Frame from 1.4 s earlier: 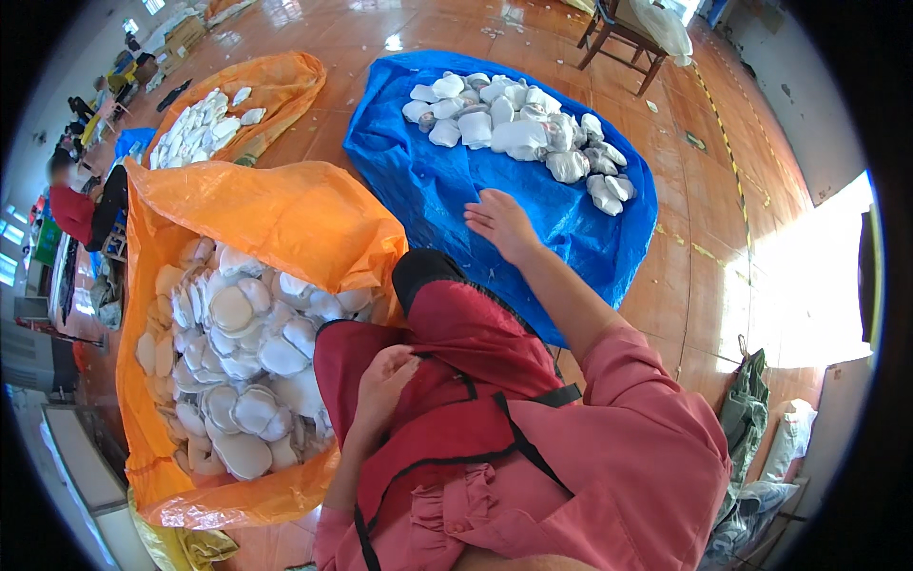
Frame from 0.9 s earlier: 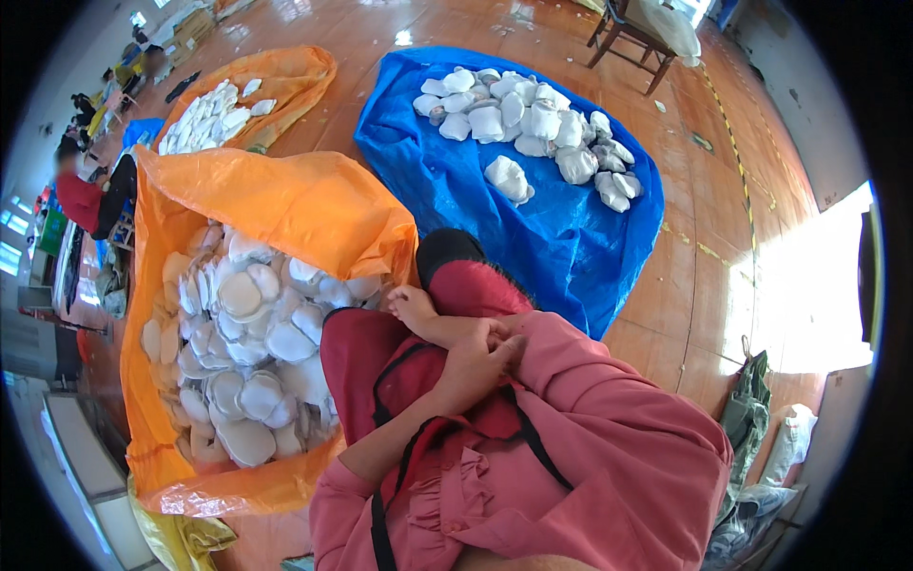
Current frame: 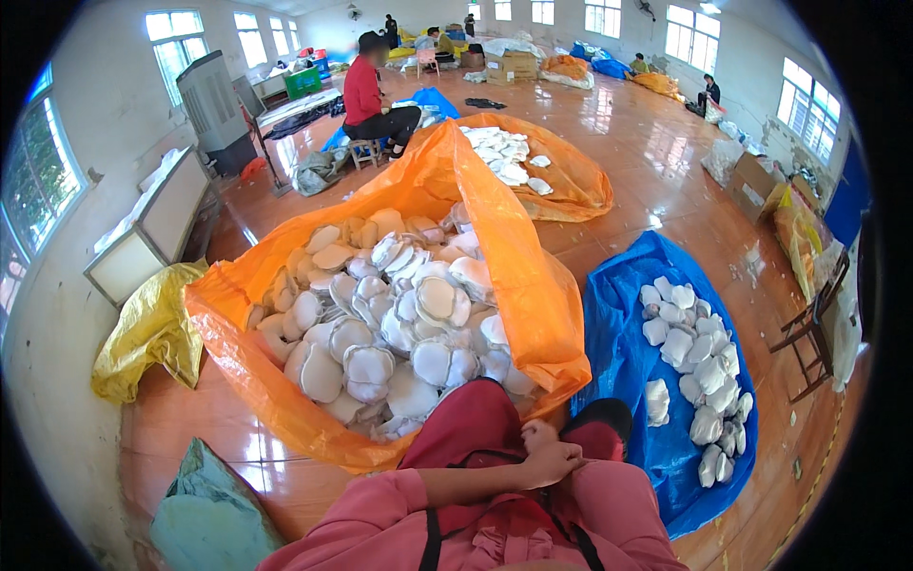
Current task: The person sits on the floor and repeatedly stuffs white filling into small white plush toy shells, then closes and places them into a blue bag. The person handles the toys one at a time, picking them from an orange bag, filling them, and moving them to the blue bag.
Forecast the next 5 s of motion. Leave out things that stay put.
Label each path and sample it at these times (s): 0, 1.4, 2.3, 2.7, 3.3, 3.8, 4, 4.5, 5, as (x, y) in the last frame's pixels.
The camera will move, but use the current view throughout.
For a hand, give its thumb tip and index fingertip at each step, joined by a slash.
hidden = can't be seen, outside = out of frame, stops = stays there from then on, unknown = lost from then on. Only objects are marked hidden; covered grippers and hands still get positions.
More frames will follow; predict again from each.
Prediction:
white plush toy shell: (368, 371) (389, 382) (395, 376) (464, 372) (498, 394) (487, 408) stops
left hand: (586, 461)/(578, 465) (377, 383)/(360, 369) (392, 386)/(381, 379) (456, 384)/(458, 373) (477, 395)/(468, 385) (463, 395)/(470, 396) (461, 395)/(470, 398) (460, 394)/(466, 395) (457, 397)/(463, 395)
right hand: (531, 420)/(526, 422) (596, 413)/(593, 411) (594, 412)/(590, 411) (510, 407)/(525, 376) (516, 414)/(528, 388) (522, 411)/(517, 404) (519, 411)/(515, 405) (512, 416)/(510, 409) (512, 423)/(507, 414)

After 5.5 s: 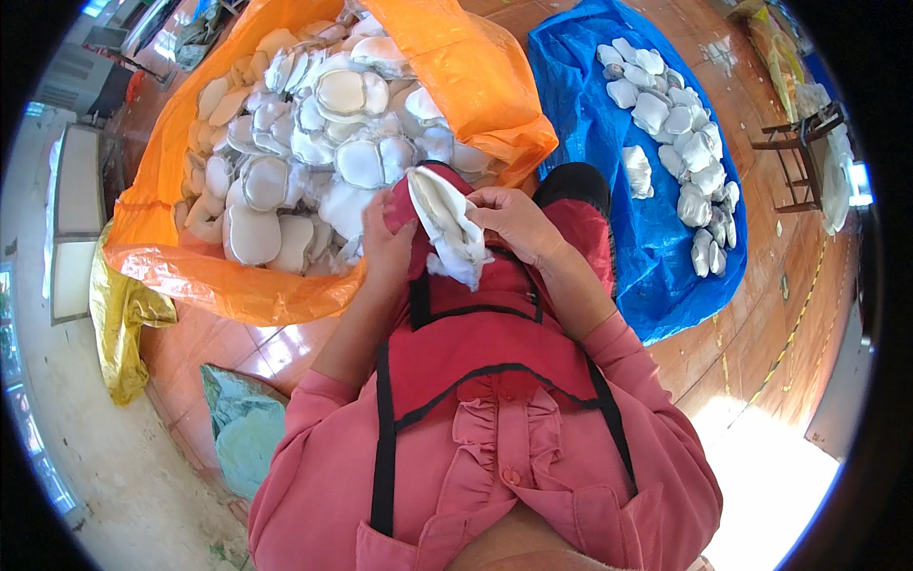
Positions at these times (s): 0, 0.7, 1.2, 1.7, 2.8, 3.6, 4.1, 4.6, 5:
white plush toy shell: (448, 226) (439, 241) (437, 246) (445, 234) (449, 255) (452, 270) (455, 278) (453, 289) (449, 295)
left hand: (405, 218)/(391, 193) (421, 280)/(443, 266) (419, 273)/(429, 261) (435, 253)/(423, 218) (459, 270)/(460, 231) (456, 283)/(472, 250) (458, 296)/(480, 268) (444, 301)/(469, 273) (437, 311)/(465, 276)
right hand: (466, 211)/(457, 212) (454, 235)/(448, 233) (439, 228)/(433, 223) (474, 223)/(465, 202) (478, 206)/(450, 206) (459, 206)/(441, 216) (454, 218)/(437, 229) (449, 245)/(444, 268) (472, 277)/(446, 280)

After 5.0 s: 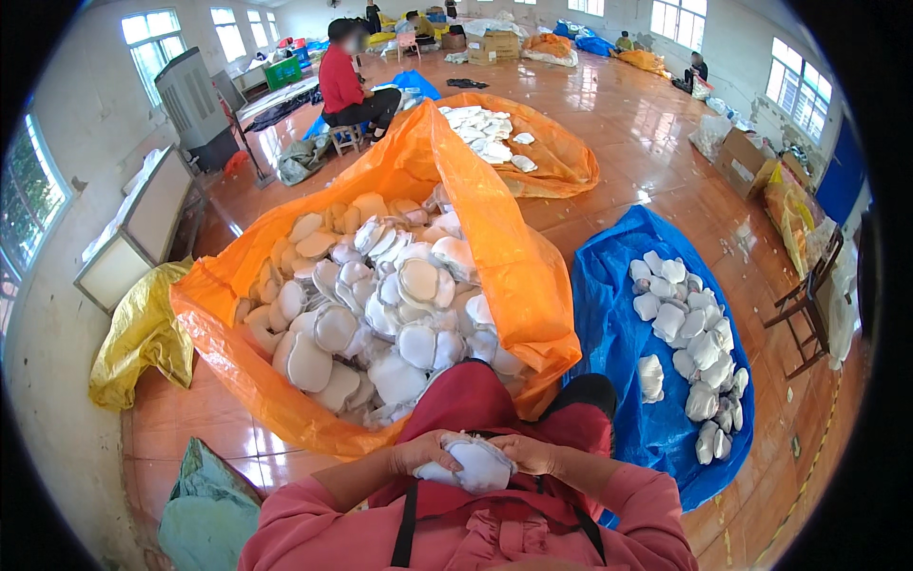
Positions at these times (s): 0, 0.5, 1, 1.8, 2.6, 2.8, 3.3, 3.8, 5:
white plush toy shell: (469, 463) (465, 467) (461, 462) (466, 449) (454, 459) (455, 459) (462, 459) (450, 462) (452, 464)
left hand: (457, 470)/(486, 450) (450, 468)/(477, 448) (445, 455)/(467, 433) (465, 444)/(469, 438) (449, 459)/(452, 435) (453, 452)/(450, 435) (449, 445)/(451, 435) (442, 453)/(450, 434) (419, 463)/(448, 446)
right hand: (492, 452)/(468, 452) (498, 488)/(465, 456) (487, 481)/(471, 447) (469, 436)/(470, 427) (463, 450)/(464, 442) (462, 441)/(469, 435) (462, 447)/(469, 444) (462, 449)/(469, 441) (475, 467)/(464, 449)

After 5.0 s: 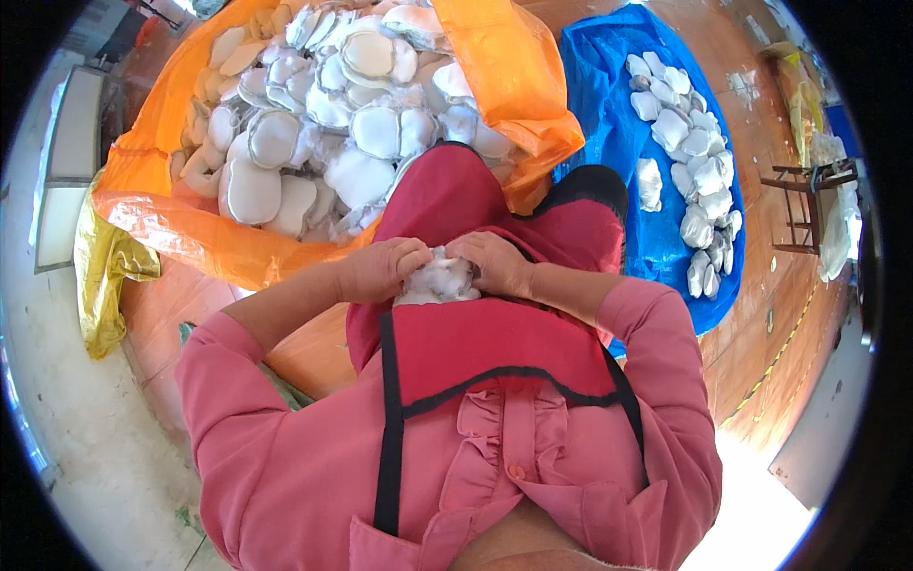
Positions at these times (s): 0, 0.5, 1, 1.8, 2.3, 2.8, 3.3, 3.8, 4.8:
white plush toy shell: (439, 280) (449, 272) (450, 286) (465, 259) (455, 265) (452, 267) (461, 257) (467, 245) (458, 249)
left hand: (400, 284)/(431, 259) (425, 302)/(434, 276) (426, 323)/(436, 288) (450, 271)/(456, 253) (434, 280)/(431, 262) (437, 284)/(430, 267) (436, 262)/(430, 245) (445, 232)/(430, 212) (446, 247)/(424, 219)
right hand: (466, 280)/(451, 259) (467, 281)/(448, 253) (463, 309)/(454, 275) (467, 247)/(459, 240) (463, 285)/(454, 249) (457, 282)/(454, 251) (461, 265)/(457, 235) (468, 232)/(470, 209) (470, 244)/(464, 227)

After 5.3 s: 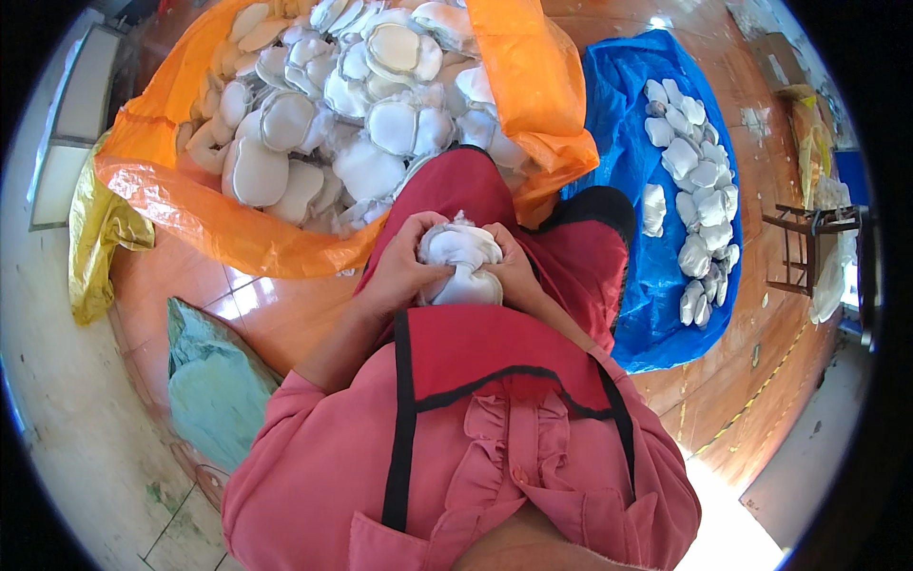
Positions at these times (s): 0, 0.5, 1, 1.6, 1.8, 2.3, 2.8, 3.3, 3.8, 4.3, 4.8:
white plush toy shell: (461, 264) (461, 273) (464, 277) (465, 272) (461, 268) (474, 270) (474, 262) (493, 250) (465, 254) stops
left hand: (454, 266)/(447, 225) (446, 285)/(442, 255) (432, 287)/(432, 274) (444, 291)/(447, 258) (435, 285)/(451, 249) (446, 276)/(462, 245) (448, 277)/(457, 236) (479, 251)/(468, 219) (455, 248)/(438, 219) (444, 250)/(433, 227) (434, 243)/(434, 229)
right hand: (468, 270)/(475, 243) (462, 278)/(468, 254) (478, 291)/(469, 259) (458, 267)/(458, 255) (460, 254)/(464, 237) (486, 251)/(488, 236) (490, 242)/(492, 226) (493, 230)/(497, 210) (467, 269)/(471, 231) (460, 261)/(465, 237) (459, 253)/(464, 240)

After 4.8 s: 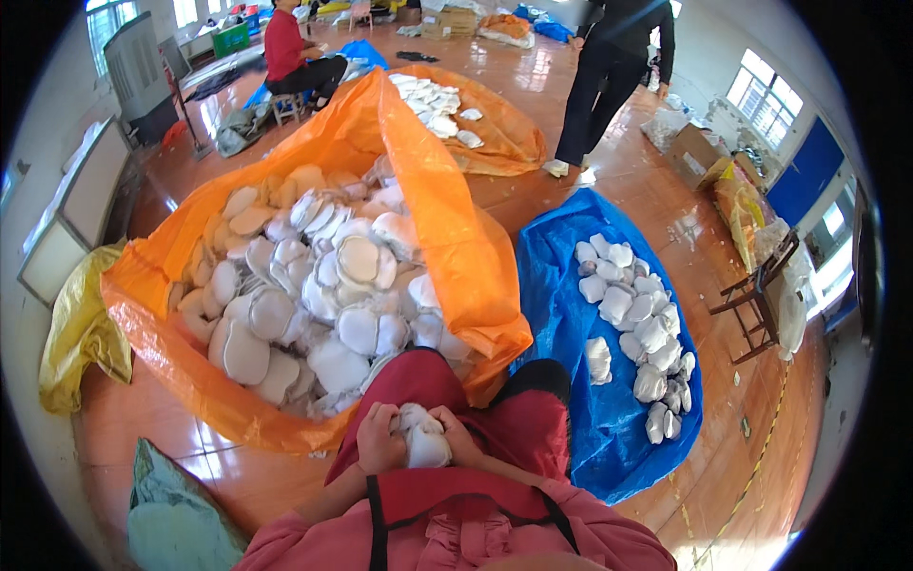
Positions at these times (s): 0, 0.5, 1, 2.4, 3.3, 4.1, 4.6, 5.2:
white plush toy shell: (421, 435) (434, 443) (437, 448) (412, 446) (407, 462) (423, 445) (427, 433) (420, 433)
left hand: (397, 426)/(396, 414) (415, 447)/(415, 434) (426, 466)/(425, 452) (407, 445)/(414, 427) (408, 464)/(407, 449) (409, 434)/(417, 426) (425, 437)/(430, 413) (413, 449)/(417, 433)
right hand: (419, 433)/(423, 422) (428, 443)/(437, 428) (426, 445)/(439, 431) (425, 447)/(419, 413) (427, 437)/(420, 442) (438, 416)/(420, 423) (427, 407)/(427, 397) (425, 409)/(421, 405)

